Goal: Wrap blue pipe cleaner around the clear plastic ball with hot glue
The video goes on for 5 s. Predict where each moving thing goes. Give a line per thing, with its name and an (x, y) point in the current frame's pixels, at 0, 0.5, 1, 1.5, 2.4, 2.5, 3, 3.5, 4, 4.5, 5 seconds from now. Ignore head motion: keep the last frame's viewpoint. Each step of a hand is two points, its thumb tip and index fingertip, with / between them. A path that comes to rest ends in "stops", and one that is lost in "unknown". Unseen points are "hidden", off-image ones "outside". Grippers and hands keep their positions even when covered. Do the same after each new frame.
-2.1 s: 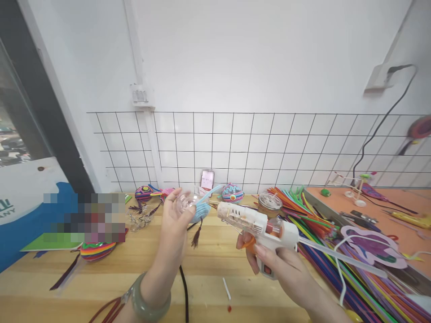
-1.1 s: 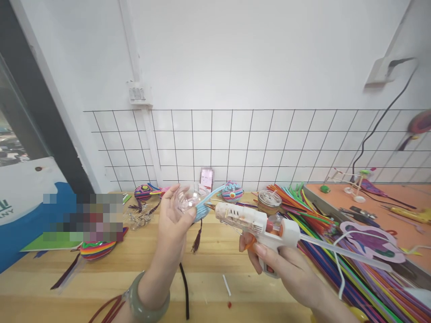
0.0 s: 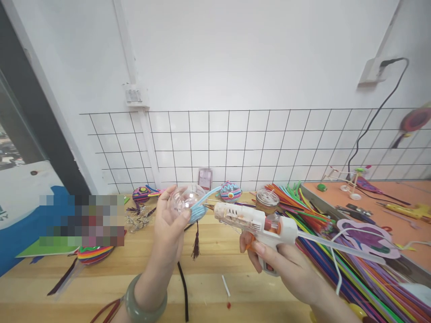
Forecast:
clear plastic ball with blue pipe cleaner coil and tassel: (189, 204) (188, 203) (181, 201) (182, 201) (219, 221) (219, 221) (221, 222) (222, 223) (221, 222) (220, 222) (224, 222)
white hot glue gun: (261, 227) (261, 227) (262, 225) (214, 258) (221, 277) stops
left hand: (189, 208)/(177, 187) (188, 208)/(176, 187) (173, 202)/(169, 184) (177, 200)/(171, 185) (218, 223)/(210, 202) (217, 222)/(210, 202) (216, 221)/(212, 203) (215, 220)/(215, 206) (214, 219)/(214, 207) (211, 216)/(216, 204) (203, 215)/(222, 205)
right hand: (253, 241)/(259, 270) (253, 240)/(262, 272) (254, 238)/(249, 255) (231, 266)/(224, 263) (248, 230)/(240, 227) (247, 230)/(241, 229) (245, 232)/(237, 230) (245, 233)/(233, 227) (242, 234)/(230, 224) (233, 237)/(230, 218) (232, 239)/(233, 215)

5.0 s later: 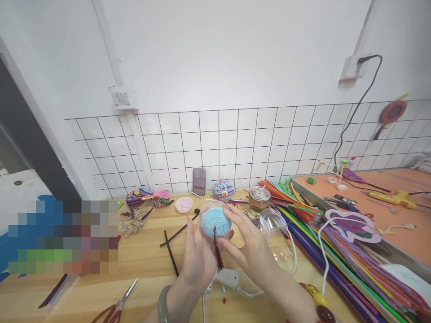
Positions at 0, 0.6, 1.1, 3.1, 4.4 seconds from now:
clear plastic ball with blue pipe cleaner coil and tassel: (215, 220) (220, 220) (218, 228) (192, 211) (188, 209)
white hot glue gun: (222, 276) (222, 276) (222, 276) (206, 270) (241, 220)
left hand: (194, 215)/(214, 204) (202, 217)/(218, 206) (196, 209)/(210, 209) (188, 204)/(184, 193) (182, 203)/(178, 189)
right hand: (223, 237)/(223, 213) (227, 234)/(226, 210) (228, 242)/(221, 220) (231, 281)/(218, 267) (236, 235)/(231, 244)

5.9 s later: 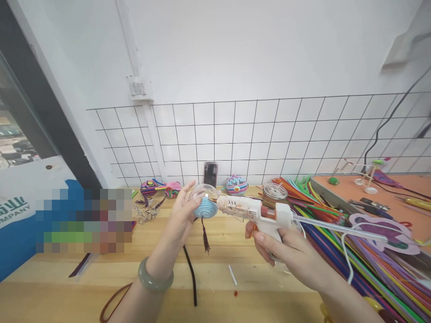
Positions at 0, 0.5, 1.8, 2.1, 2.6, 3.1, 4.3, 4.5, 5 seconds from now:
clear plastic ball with blue pipe cleaner coil and tassel: (205, 201) (204, 201) (210, 206) (232, 224) (237, 228) (238, 234) (221, 217) (221, 217) (231, 226)
white hot glue gun: (261, 214) (261, 215) (224, 272) (232, 278) stops
left hand: (202, 196)/(196, 182) (200, 195)/(195, 181) (206, 198)/(200, 187) (228, 213)/(221, 200) (235, 219)/(225, 202) (241, 227)/(228, 206) (221, 208)/(211, 192) (222, 207)/(211, 192) (229, 213)/(223, 204)
right hand: (253, 230)/(260, 250) (254, 229)/(256, 243) (238, 276)/(230, 262) (243, 236)/(245, 205) (245, 244)/(239, 222) (246, 250)/(240, 232) (245, 232)/(244, 201) (242, 235)/(240, 203) (239, 243)/(238, 204)

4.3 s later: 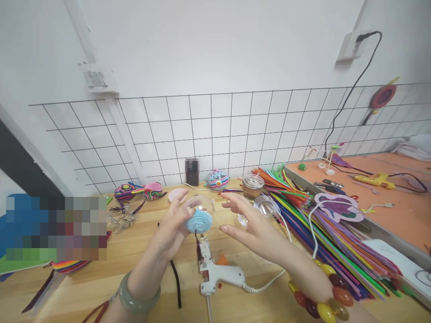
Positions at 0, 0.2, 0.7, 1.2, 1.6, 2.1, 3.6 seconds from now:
clear plastic ball with blue pipe cleaner coil and tassel: (199, 215) (199, 215) (211, 223) (211, 224) (212, 223) (214, 223) (208, 217)
left hand: (198, 207)/(189, 190) (198, 205)/(190, 191) (207, 210)/(202, 201) (207, 213)/(213, 212) (208, 213)/(214, 209) (209, 212)/(217, 210) (202, 207)/(206, 200)
right hand: (223, 228)/(221, 196) (220, 231)/(217, 199) (218, 239)/(216, 200) (217, 232)/(217, 198) (214, 225)/(216, 200) (214, 226)/(218, 199) (328, 258)/(332, 259)

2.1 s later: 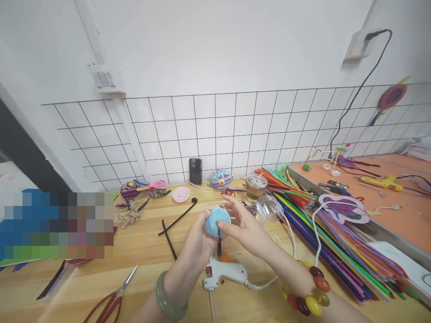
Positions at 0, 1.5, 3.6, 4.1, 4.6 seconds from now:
clear plastic ball with blue pipe cleaner coil and tassel: (218, 221) (212, 215) (205, 210) stops
long light blue pipe cleaner: hidden hidden (300, 154) (315, 153) (323, 160)
left hand: (213, 210)/(221, 208) (206, 205)/(211, 198) (200, 200)/(202, 196) stops
right hand: (218, 223)/(221, 197) (332, 258)/(336, 259) (285, 161)/(286, 157) (301, 159)/(301, 157) (260, 180)/(266, 177)

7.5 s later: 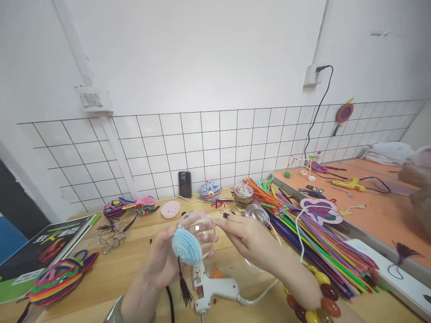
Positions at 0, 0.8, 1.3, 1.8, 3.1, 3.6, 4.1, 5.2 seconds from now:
clear plastic ball with blue pipe cleaner coil and tassel: (193, 238) (196, 240) (199, 244) (200, 244) (208, 237) (207, 235) (211, 236) (214, 236)
long light blue pipe cleaner: (219, 220) (217, 227) (216, 227) (216, 225) (228, 212) (234, 229) (232, 227) (234, 225)
left hand: (179, 225)/(201, 216) (183, 227)/(204, 212) (185, 229)/(206, 212) (188, 230)/(206, 218) (201, 227)/(204, 213) (204, 227)/(201, 212) (209, 229)/(212, 215) (212, 233)/(208, 218)
right hand: (227, 227)/(209, 223) (221, 229)/(212, 231) (221, 227)/(215, 230) (222, 226)/(217, 229) (234, 216)/(228, 217) (218, 240)/(221, 220) (218, 243)/(220, 207) (220, 240)/(219, 209)

